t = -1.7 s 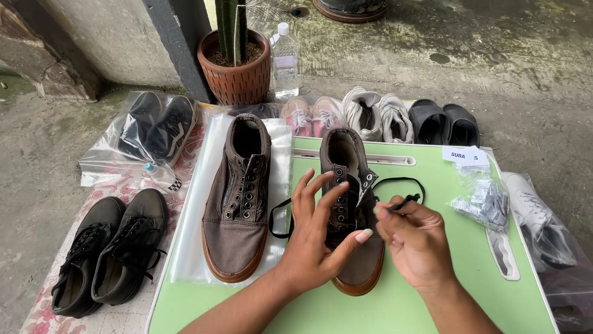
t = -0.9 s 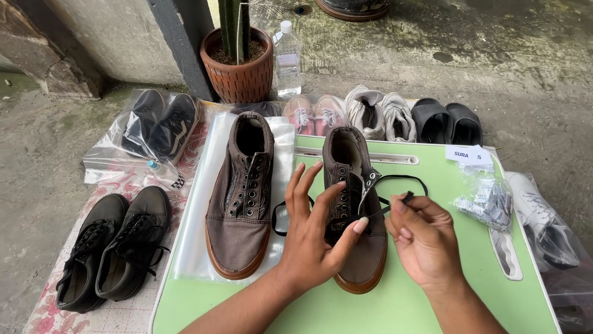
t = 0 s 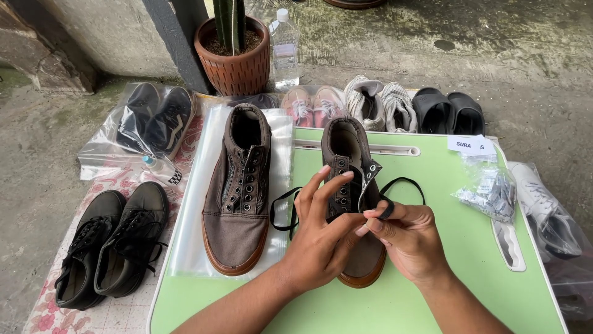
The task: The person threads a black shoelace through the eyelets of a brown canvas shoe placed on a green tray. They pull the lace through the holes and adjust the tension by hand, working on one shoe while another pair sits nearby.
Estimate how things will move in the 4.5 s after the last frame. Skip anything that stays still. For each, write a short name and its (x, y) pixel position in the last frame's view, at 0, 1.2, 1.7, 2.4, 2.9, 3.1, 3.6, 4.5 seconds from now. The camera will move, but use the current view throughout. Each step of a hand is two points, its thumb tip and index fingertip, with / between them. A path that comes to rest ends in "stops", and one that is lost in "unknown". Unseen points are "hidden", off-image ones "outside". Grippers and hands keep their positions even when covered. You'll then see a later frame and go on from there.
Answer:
black shoelace: (385, 210) (377, 198) (374, 211) (383, 208) (377, 210) (370, 206) (370, 214) (365, 203)
left hand: (359, 225)/(366, 222) (334, 204)/(331, 209) (341, 207)/(341, 211) (363, 225)/(365, 203) (354, 224)/(365, 224) (341, 222)/(336, 231) (357, 226)/(351, 232) (345, 209)/(342, 220)
right hand: (371, 227)/(369, 213) (409, 205)/(407, 191) (394, 209)/(391, 195) (372, 217)/(365, 206) (370, 220)/(363, 208) (397, 203)/(389, 191) (379, 213)/(373, 200) (386, 197)/(385, 204)

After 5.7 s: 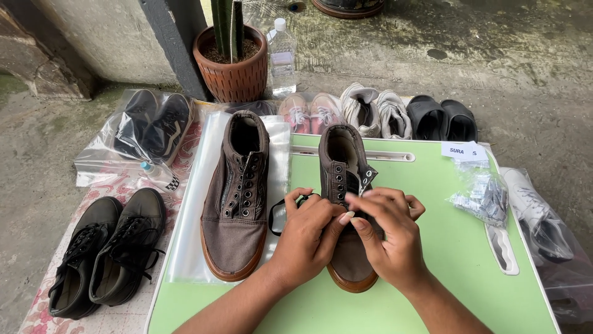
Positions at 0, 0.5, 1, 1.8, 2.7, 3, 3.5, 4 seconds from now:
black shoelace: (352, 213) (367, 201) (368, 202) (376, 198) (353, 219) (375, 210) (363, 220) (372, 215)
left hand: (345, 217)/(345, 221) (337, 210)/(338, 217) (338, 212)/(335, 222) (343, 216)/(339, 226) (348, 218)/(344, 225) (347, 217)/(343, 227) (354, 221)/(353, 224) (355, 224)/(361, 222)
right hand: (356, 216)/(347, 200) (391, 195)/(400, 174) (399, 196)/(394, 200) (405, 197)/(436, 174) (362, 215)/(350, 224) (412, 198)/(405, 204) (372, 215)/(370, 220) (393, 206)/(392, 211)

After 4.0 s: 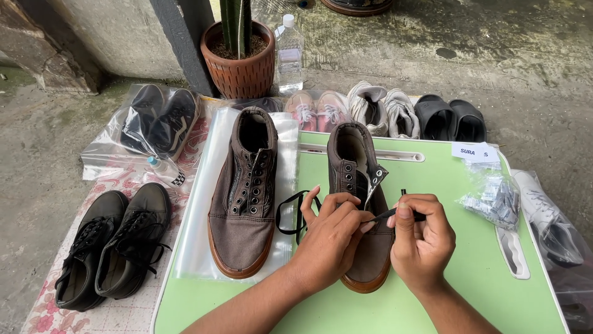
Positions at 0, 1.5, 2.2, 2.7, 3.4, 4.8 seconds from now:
black shoelace: (382, 215) (376, 229) (385, 225) (374, 242) (356, 250) (346, 231)
left hand: (364, 223)/(370, 222) (350, 224)/(364, 195) (349, 226)/(366, 209) (370, 230)/(360, 226) (349, 223)/(351, 227) (328, 208)/(330, 218)
right hand: (404, 206)/(402, 212) (385, 209)/(404, 228) (433, 214)/(427, 234) (386, 262)/(381, 272) (378, 233)/(367, 221) (383, 209)/(382, 211)

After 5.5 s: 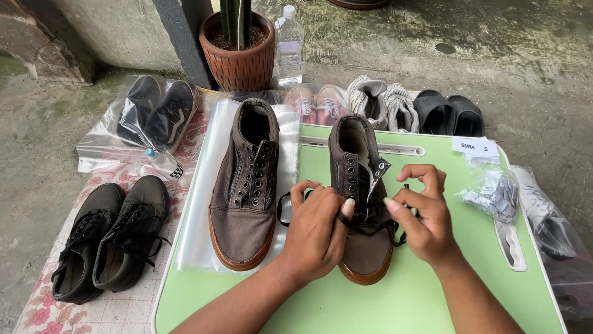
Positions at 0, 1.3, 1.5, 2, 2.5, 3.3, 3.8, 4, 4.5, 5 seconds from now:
black shoelace: (357, 225) (341, 233) (345, 237) (344, 234) (338, 228) (338, 235) (343, 213) (354, 212) (345, 204) (333, 210)
left hand: (346, 205)/(342, 218) (341, 207)/(335, 220) (355, 213)/(347, 223) (348, 204)/(333, 221) (350, 200)/(337, 217) (358, 206)/(350, 219) (358, 202)/(351, 215) (357, 201)/(351, 213) (354, 198)/(353, 203) (318, 176)/(331, 193)
right hand: (391, 202)/(392, 218) (378, 197)/(382, 206) (380, 211)/(365, 184) (378, 202)/(373, 186) (385, 200)/(387, 214) (363, 210)/(359, 213) (365, 207)/(357, 191) (370, 204)/(372, 217) (352, 210)/(354, 210) (379, 206)/(369, 209)

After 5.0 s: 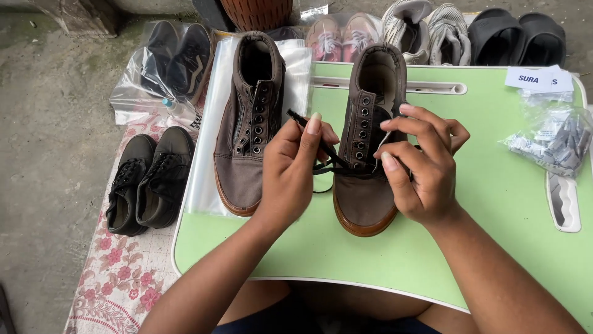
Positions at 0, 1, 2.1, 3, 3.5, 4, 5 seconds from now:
black shoelace: (332, 160) (339, 180) (354, 172) (355, 172) (357, 171) (369, 176) (356, 169)
brown canvas shoe: (371, 139) (382, 141) (384, 144) (381, 144) (382, 141) (387, 144) (372, 136)
left hand: (314, 122)/(331, 141) (334, 168)/(341, 183) (356, 190)/(351, 177) (363, 176)/(361, 170) (365, 171)/(360, 167) (378, 158)/(374, 160) (365, 153)/(364, 137)
right hand: (389, 155)/(381, 159) (373, 165)/(381, 164) (394, 153)/(381, 148) (377, 161)/(372, 160) (375, 163)/(373, 167) (383, 158)/(381, 157) (379, 153)/(380, 152)

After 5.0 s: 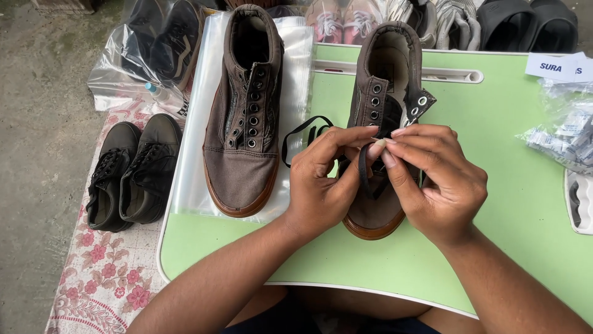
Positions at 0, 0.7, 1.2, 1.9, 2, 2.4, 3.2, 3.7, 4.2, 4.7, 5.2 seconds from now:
black shoelace: (363, 167) (366, 167) (364, 166) (377, 174) (376, 176) (370, 183) (369, 170) (372, 150) (370, 147) stops
left hand: (373, 149)/(374, 131) (374, 149)/(378, 142) (374, 151)/(377, 145) (374, 162)/(393, 147) (369, 158)/(395, 146) (374, 154)/(388, 144) (352, 162)/(355, 165) (360, 164)/(362, 165) (359, 164)/(360, 174) (363, 164)/(363, 167) (365, 168)/(371, 170)
right hand: (389, 149)/(390, 148) (384, 152)/(389, 143) (386, 153)/(391, 147) (404, 143)/(407, 146) (405, 146)/(408, 149) (400, 152)/(402, 153) (402, 147)/(391, 150) (402, 148)/(392, 158) (390, 146)/(386, 156) (395, 159)/(381, 159) (394, 164)/(381, 159)

